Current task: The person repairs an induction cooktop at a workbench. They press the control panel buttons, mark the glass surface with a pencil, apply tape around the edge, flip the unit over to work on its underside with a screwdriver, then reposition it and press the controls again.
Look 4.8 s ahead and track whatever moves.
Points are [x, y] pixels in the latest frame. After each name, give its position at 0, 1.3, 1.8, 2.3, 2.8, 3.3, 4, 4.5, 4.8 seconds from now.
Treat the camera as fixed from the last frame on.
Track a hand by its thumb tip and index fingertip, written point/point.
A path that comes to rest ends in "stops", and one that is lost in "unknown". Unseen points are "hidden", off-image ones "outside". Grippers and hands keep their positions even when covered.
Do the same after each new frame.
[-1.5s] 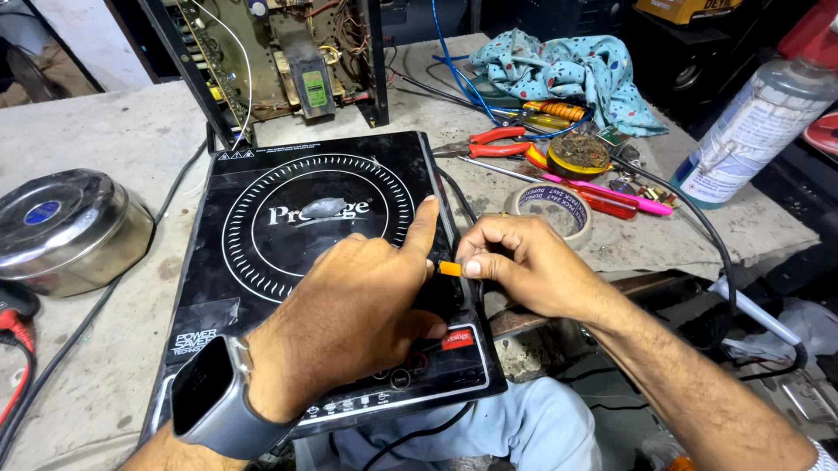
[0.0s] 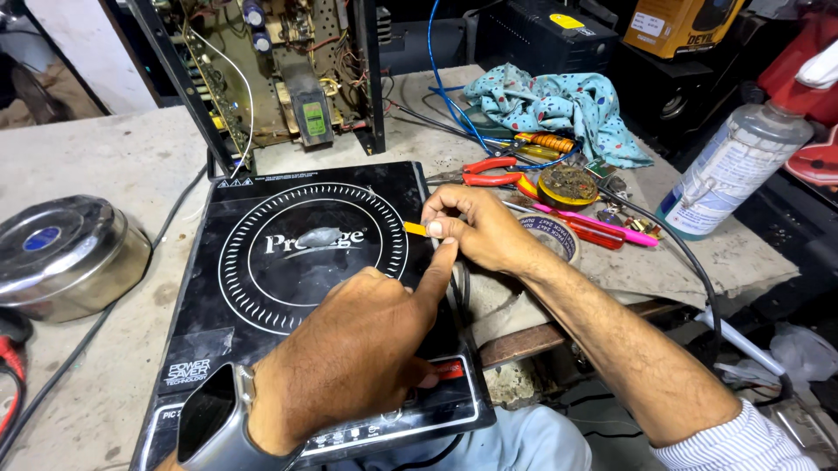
small orange cutter blade: [416, 229] hidden [430, 161] [416, 163] [420, 166] [429, 195] [444, 246] [452, 278] [451, 279]
left hand: [429, 378]/[445, 244] [416, 322]/[406, 288] [429, 309]/[397, 173] [431, 310]/[387, 169] [433, 308]/[384, 169] [435, 304]/[385, 160] [436, 301]/[384, 160] [437, 298]/[384, 164] [439, 298]/[384, 168]
right hand: [430, 228]/[430, 228] [478, 171]/[465, 164] [438, 169]/[429, 159] [426, 168]/[424, 161] [430, 174]/[428, 167] [440, 207]/[436, 198] [457, 252]/[452, 241] [467, 285]/[461, 274] [465, 285]/[458, 274]

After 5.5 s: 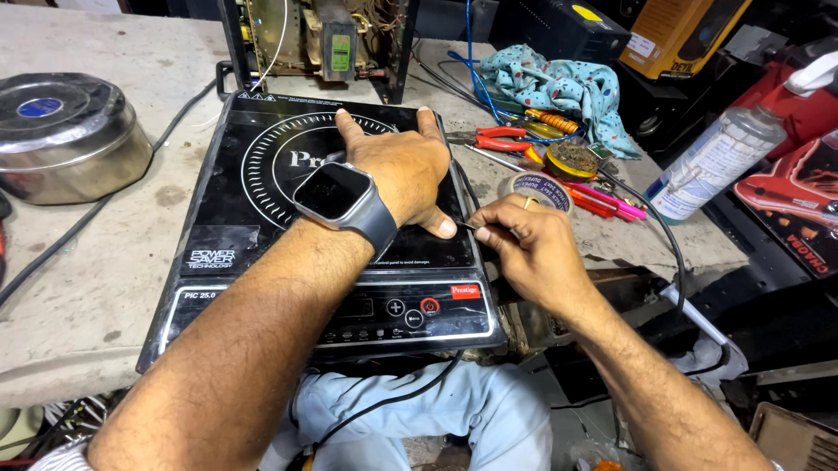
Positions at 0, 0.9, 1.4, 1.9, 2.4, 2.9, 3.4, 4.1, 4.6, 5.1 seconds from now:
small orange cutter blade: [469, 226] [475, 256] [491, 242] [507, 229] [487, 212] [485, 212] [483, 212] [325, 107] [213, 127] [188, 117]
left hand: [451, 237]/[416, 110] [449, 237]/[420, 106] [446, 237]/[419, 105] [438, 232]/[445, 201] [481, 247]/[466, 234] [472, 240]/[455, 238] [459, 231]/[441, 232] [297, 151]/[276, 152] [200, 161]/[181, 163] [176, 160]/[166, 156]
right hand: [477, 234]/[474, 223] [491, 264]/[481, 253] [512, 262]/[506, 253] [520, 231]/[515, 219] [496, 219]/[487, 205] [485, 231]/[491, 221] [513, 138]/[516, 169] [493, 171]/[492, 180] [491, 161]/[494, 170] [456, 104]/[464, 126]

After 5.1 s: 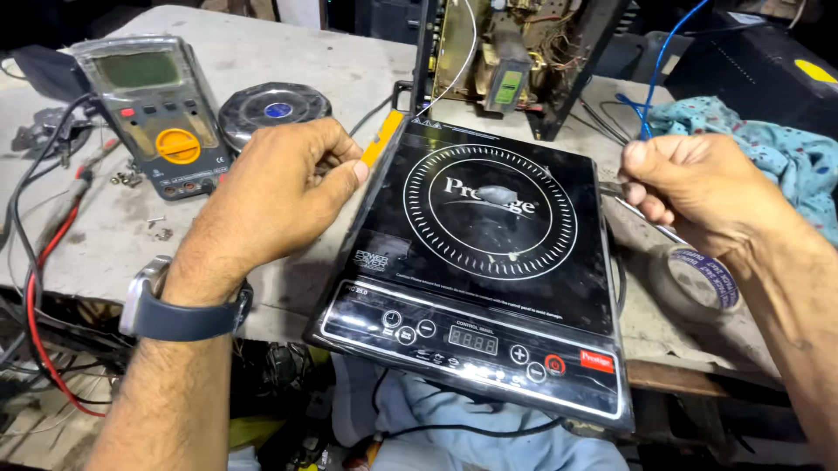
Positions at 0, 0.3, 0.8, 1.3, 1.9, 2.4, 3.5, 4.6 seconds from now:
small orange cutter blade: [381, 139] [381, 156] [502, 138] [496, 146] [499, 159] [499, 161] [505, 160] [507, 159]
left hand: [364, 174]/[355, 167] [359, 186]/[347, 182] [458, 161]/[441, 162] [446, 186]/[450, 174] [440, 220]/[450, 194] [436, 218]/[448, 192] [445, 208]/[451, 191] [442, 201]/[449, 186]
right hand: [622, 158]/[625, 181] [593, 181]/[594, 191] [631, 120]/[623, 124] [501, 132]/[497, 125] [477, 140]/[463, 140] [489, 137]/[469, 138] [527, 146]/[518, 145] [501, 150]/[480, 143]

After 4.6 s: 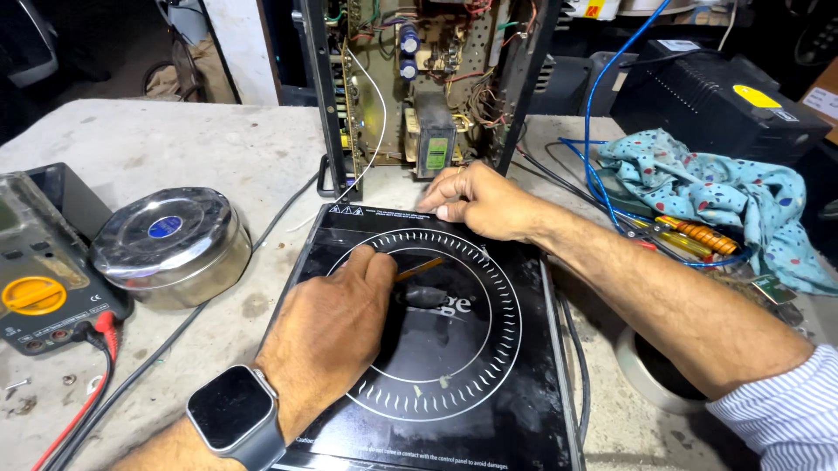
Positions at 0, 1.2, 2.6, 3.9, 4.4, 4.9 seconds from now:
roll of clear tape: [665, 369] [665, 369] [722, 440] [492, 337] [497, 312] [498, 325]
small orange cutter blade: [418, 270] [545, 226] [739, 282] stops
left hand: [368, 302]/[373, 285] [553, 289]/[525, 260] outside/[682, 397] [238, 320]/[227, 352] [255, 339]/[247, 367] [280, 347]/[274, 320]
right hand: [442, 215]/[419, 211] [602, 262]/[577, 227] outside/[733, 458] [477, 304]/[501, 326] [457, 271]/[487, 289] [476, 277]/[494, 316]

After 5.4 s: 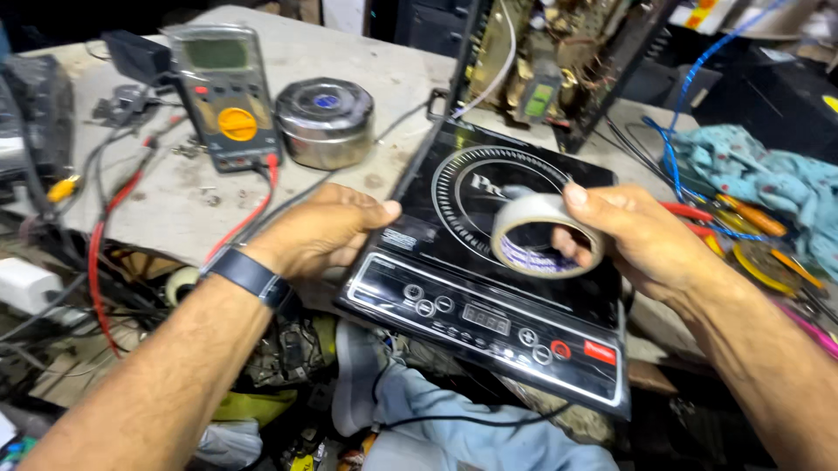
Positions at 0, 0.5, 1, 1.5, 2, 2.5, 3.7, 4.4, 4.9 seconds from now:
black Prestige induction cooktop: [498, 242] [498, 242] [489, 234] [482, 229] [489, 225] [522, 185] [560, 103] [569, 89] [590, 79]
roll of clear tape: [547, 237] [533, 233] [539, 221] [660, 333] [663, 371] [553, 345] hidden [411, 150] [457, 150]
left hand: [391, 207]/[394, 227] [407, 199]/[309, 112] [564, 389]/[577, 348] [536, 366]/[562, 323] [533, 361]/[565, 310] [635, 302]/[645, 215] outside outside [688, 155]/outside
right hand: [572, 192]/[555, 235] [574, 209]/[542, 239] [574, 163]/[553, 204] [638, 253]/[675, 304] [663, 316]/[681, 365] [613, 292]/[588, 339] [418, 206]/[381, 212] [442, 182]/[421, 182] [488, 112]/[461, 108]

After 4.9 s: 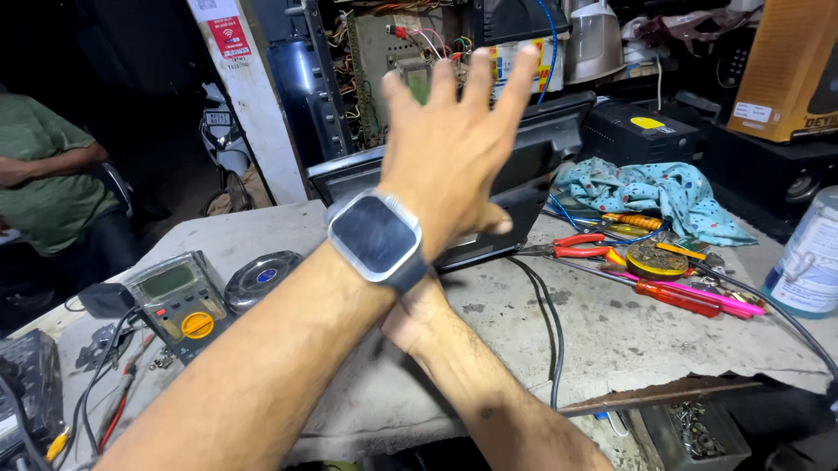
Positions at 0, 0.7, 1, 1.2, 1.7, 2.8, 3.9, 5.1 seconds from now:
black Prestige induction cooktop: [452, 183] [453, 178] [459, 181] [451, 184] [435, 197] [459, 200] [443, 361] [483, 336]
roll of clear tape: [374, 274] [431, 253] [388, 275] [390, 270] [380, 275] [312, 263] [297, 368] [535, 318]
left hand: [512, 224]/[526, 37] [415, 222]/[410, 93] [409, 224]/[413, 90] [388, 190]/[418, 92] [400, 218]/[366, 110] [349, 272]/[290, 232] [308, 368]/[249, 362] [534, 414]/[511, 359]
right hand: [382, 240]/[364, 243] [482, 237]/[546, 220] [450, 213]/[600, 129] [454, 209]/[604, 118] [419, 226]/[413, 102] [413, 248]/[402, 146] [336, 383]/[329, 346] [484, 321]/[527, 319]

